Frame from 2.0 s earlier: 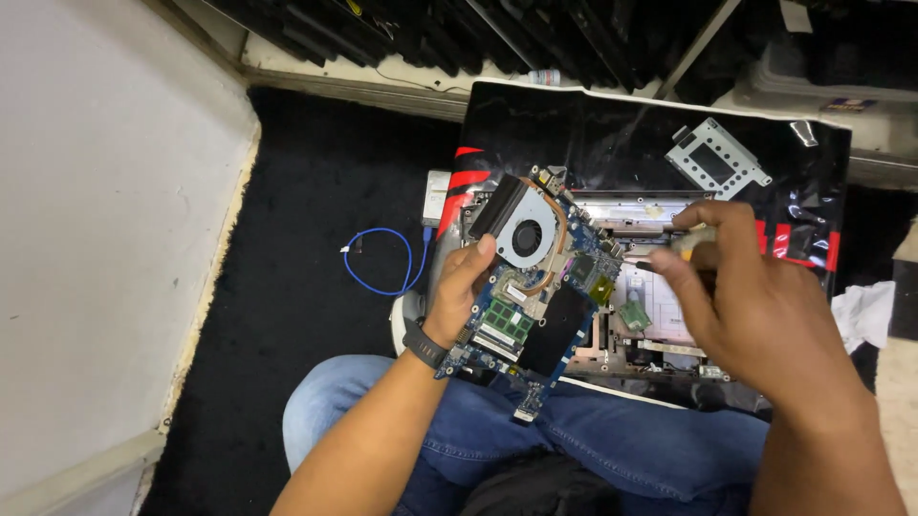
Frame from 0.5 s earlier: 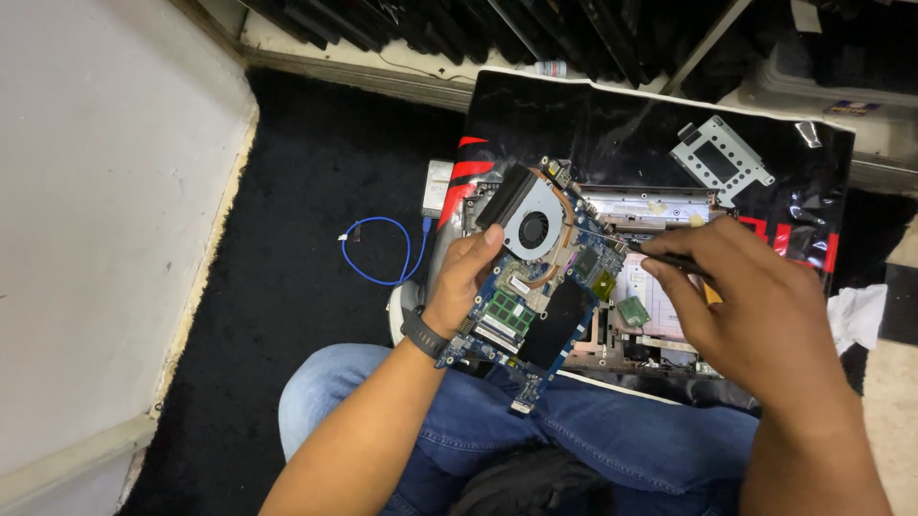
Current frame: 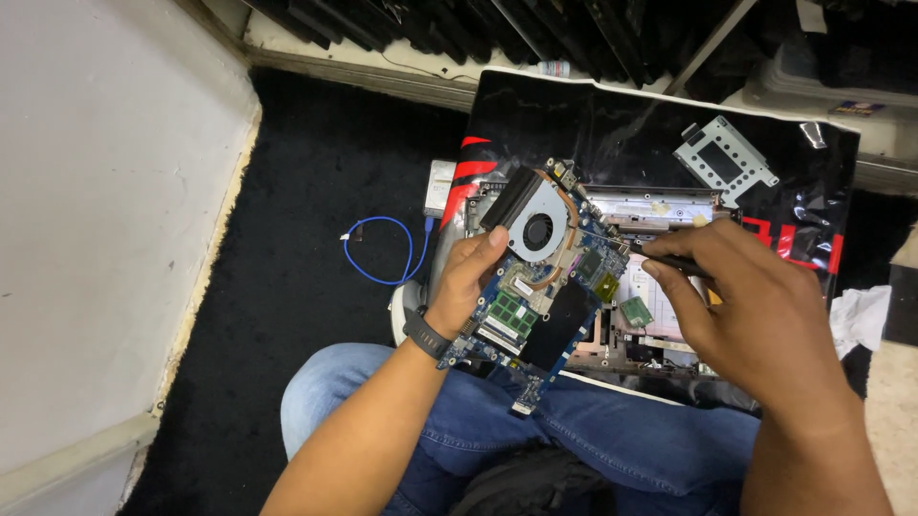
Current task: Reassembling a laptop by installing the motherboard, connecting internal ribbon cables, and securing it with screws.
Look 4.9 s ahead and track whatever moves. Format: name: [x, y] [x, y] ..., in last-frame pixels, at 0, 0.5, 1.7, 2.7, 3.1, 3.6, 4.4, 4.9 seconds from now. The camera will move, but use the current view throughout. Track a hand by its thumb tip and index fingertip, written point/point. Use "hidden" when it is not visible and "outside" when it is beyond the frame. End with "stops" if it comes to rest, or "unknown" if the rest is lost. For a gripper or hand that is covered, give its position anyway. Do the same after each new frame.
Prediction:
blue laptop motherboard with fan: [539, 291] [540, 283] [548, 328] [522, 293] [515, 319] [525, 314] [539, 324] [537, 306]
black-handled screwdriver: [674, 261] [667, 265] [687, 307] [714, 364] [668, 351] [646, 381] [641, 381] [626, 348]
left hand: [502, 232]/[476, 270] [499, 232]/[529, 248] [491, 263]/[514, 232] [386, 245]/[467, 205] [373, 269]/[459, 211] [400, 268]/[469, 211] [426, 270]/[493, 222] [422, 258]/[490, 215]
right hand: [650, 270]/[655, 254] [632, 275]/[650, 250] [641, 296]/[660, 254] [694, 362]/[706, 345] [659, 358]/[663, 333] [604, 381]/[614, 338] [603, 390]/[611, 359] [636, 347]/[650, 312]

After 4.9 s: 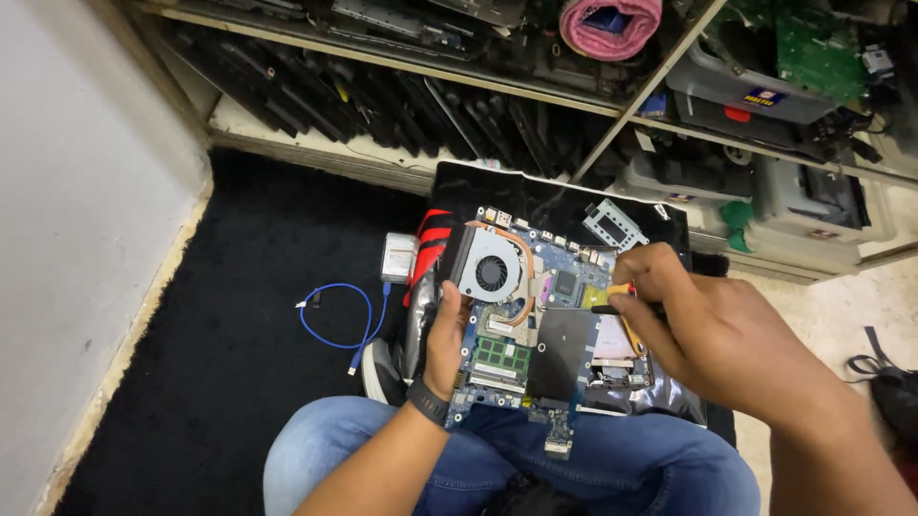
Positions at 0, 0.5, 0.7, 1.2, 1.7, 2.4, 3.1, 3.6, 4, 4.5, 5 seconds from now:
blue laptop motherboard with fan: [531, 317] [531, 315] [528, 312] [528, 311] [527, 310] [524, 315] [531, 317] [535, 327] [545, 333] [548, 332] [561, 345]
black-handled screwdriver: [617, 310] [617, 306] [616, 306] [616, 311] [609, 312] [604, 312] [615, 328] [605, 335] [647, 317] [633, 312] [643, 318]
left hand: [446, 284]/[483, 256] [447, 281]/[490, 252] [447, 280]/[489, 250] [444, 280]/[487, 250] [451, 280]/[477, 248] [464, 290]/[475, 263] [476, 289]/[495, 260] [494, 299]/[517, 319] [488, 299]/[513, 282] [491, 296]/[527, 276] [523, 317]/[554, 309]
right hand: [623, 308]/[628, 284] [607, 332]/[621, 286] [623, 324]/[617, 290] [622, 333]/[618, 301] [607, 340]/[617, 298] [608, 309]/[637, 321] [620, 343]/[623, 323] [620, 344]/[613, 342] [658, 326]/[645, 301] [641, 320]/[628, 303] [633, 332]/[646, 317]

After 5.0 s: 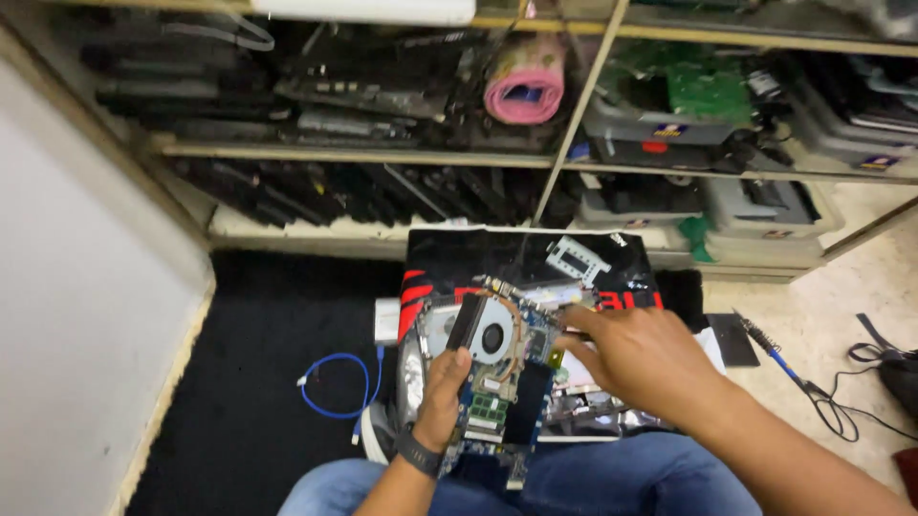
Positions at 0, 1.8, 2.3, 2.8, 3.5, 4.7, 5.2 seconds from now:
blue laptop motherboard with fan: [508, 370] hidden [512, 367] [525, 361] [499, 352] hidden hidden
black-handled screwdriver: [574, 334] [599, 273] [586, 272] [580, 270] [589, 265] [593, 275] [600, 279]
right hand: [566, 347]/[577, 332] [583, 266]/[577, 236] [575, 273]/[569, 247] [577, 272]/[568, 257] [594, 274]/[594, 251] [597, 282]/[584, 249] [589, 283]/[587, 255]

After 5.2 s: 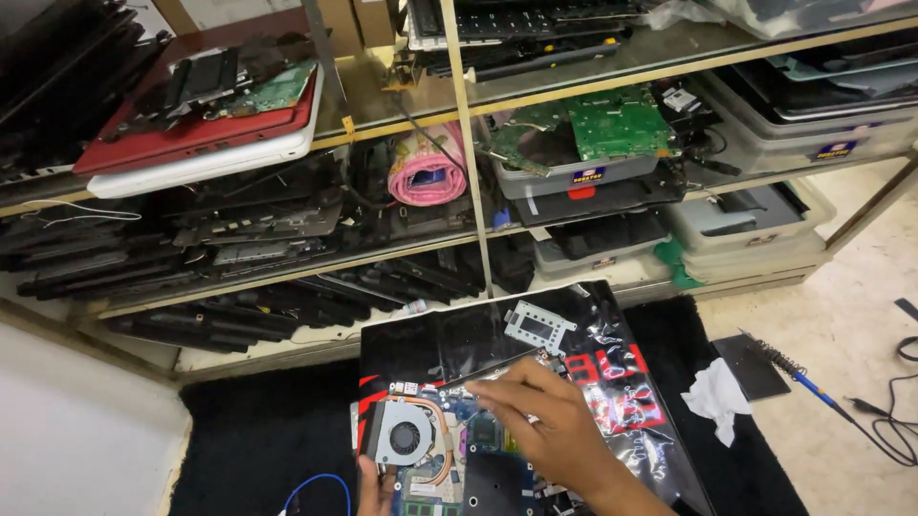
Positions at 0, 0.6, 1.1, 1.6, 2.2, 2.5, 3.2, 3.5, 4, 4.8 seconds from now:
blue laptop motherboard with fan: hidden [457, 475] [444, 476] [448, 481] [444, 482] [445, 483] [441, 477] [429, 469] [440, 475] [448, 477]
black-handled screwdriver: [495, 400] [489, 400] [477, 405] [466, 408] [460, 406] [456, 399] [453, 401] [456, 412] [439, 426] [430, 440]
right hand: [486, 405]/[472, 377] [472, 409]/[465, 376] [472, 415]/[464, 383] [473, 413]/[466, 385] [466, 405]/[459, 390] [463, 410]/[451, 373] [453, 407]/[445, 390] [455, 420]/[453, 389] [438, 438]/[434, 406] [425, 443]/[418, 424]

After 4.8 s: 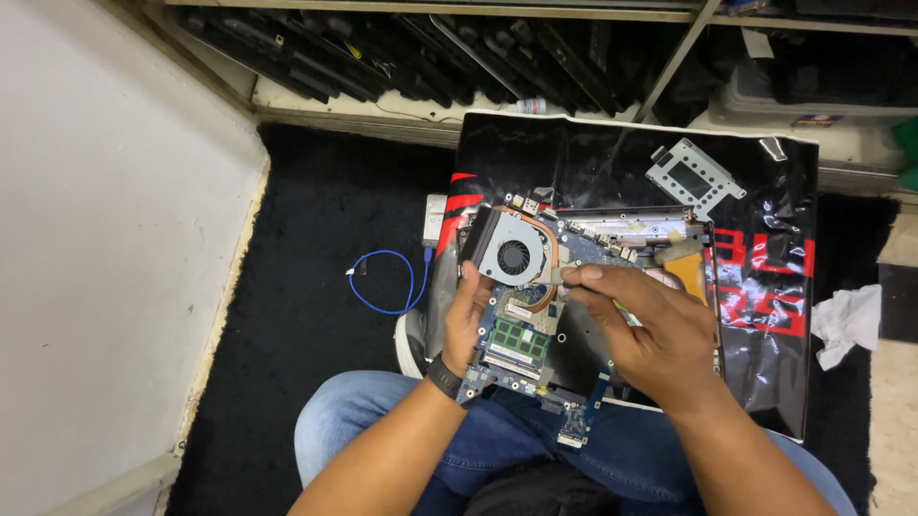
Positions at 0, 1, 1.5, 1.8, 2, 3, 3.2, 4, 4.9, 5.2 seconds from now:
blue laptop motherboard with fan: [552, 315] [537, 298] [540, 301] [544, 302] [545, 306] [550, 305] [558, 309] [559, 257] [569, 277] [561, 276]
black-handled screwdriver: [591, 290] [604, 285] [617, 293] [608, 301] [609, 300] [628, 303] [653, 310] [649, 270] [633, 300] [627, 302]
left hand: [459, 264]/[501, 241] [461, 257]/[504, 231] [476, 260]/[497, 232] [480, 262]/[496, 235] [482, 268]/[513, 252] [522, 291]/[499, 300] [541, 279]/[519, 284] [573, 234]/[542, 199] [599, 267]/[563, 255] [590, 261]/[557, 249]
right hand: [578, 289]/[584, 267] [610, 278]/[625, 276] [603, 301]/[636, 299] [597, 308]/[627, 310] [603, 297]/[650, 320] [619, 314]/[642, 307] [645, 331]/[659, 305] [655, 286]/[676, 274] [659, 326]/[619, 282] [642, 320]/[600, 288]

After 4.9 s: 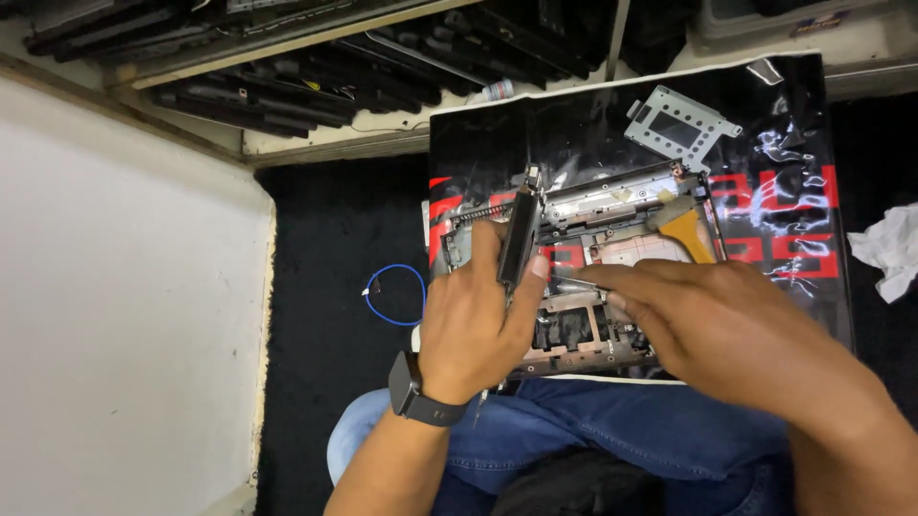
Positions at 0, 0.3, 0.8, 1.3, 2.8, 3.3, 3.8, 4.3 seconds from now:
blue laptop motherboard with fan: [515, 280] [508, 279] [504, 281] [529, 286] [624, 286] [599, 302] [651, 292] [612, 284]
black-handled screwdriver: [600, 285] [592, 290] [598, 286] [643, 295] [729, 216] [752, 199] [781, 177] [819, 149]
left hand: [540, 264]/[508, 257] [530, 259]/[501, 252] [532, 263]/[502, 252] [558, 292]/[519, 222] [628, 366]/[608, 278] [637, 362]/[614, 277] [620, 332]/[582, 222] [505, 275]/[513, 272]
right hand: [630, 308]/[583, 268] [608, 307]/[563, 279] [599, 302]/[559, 274] [607, 297]/[603, 307] [697, 230]/[709, 187] unknown

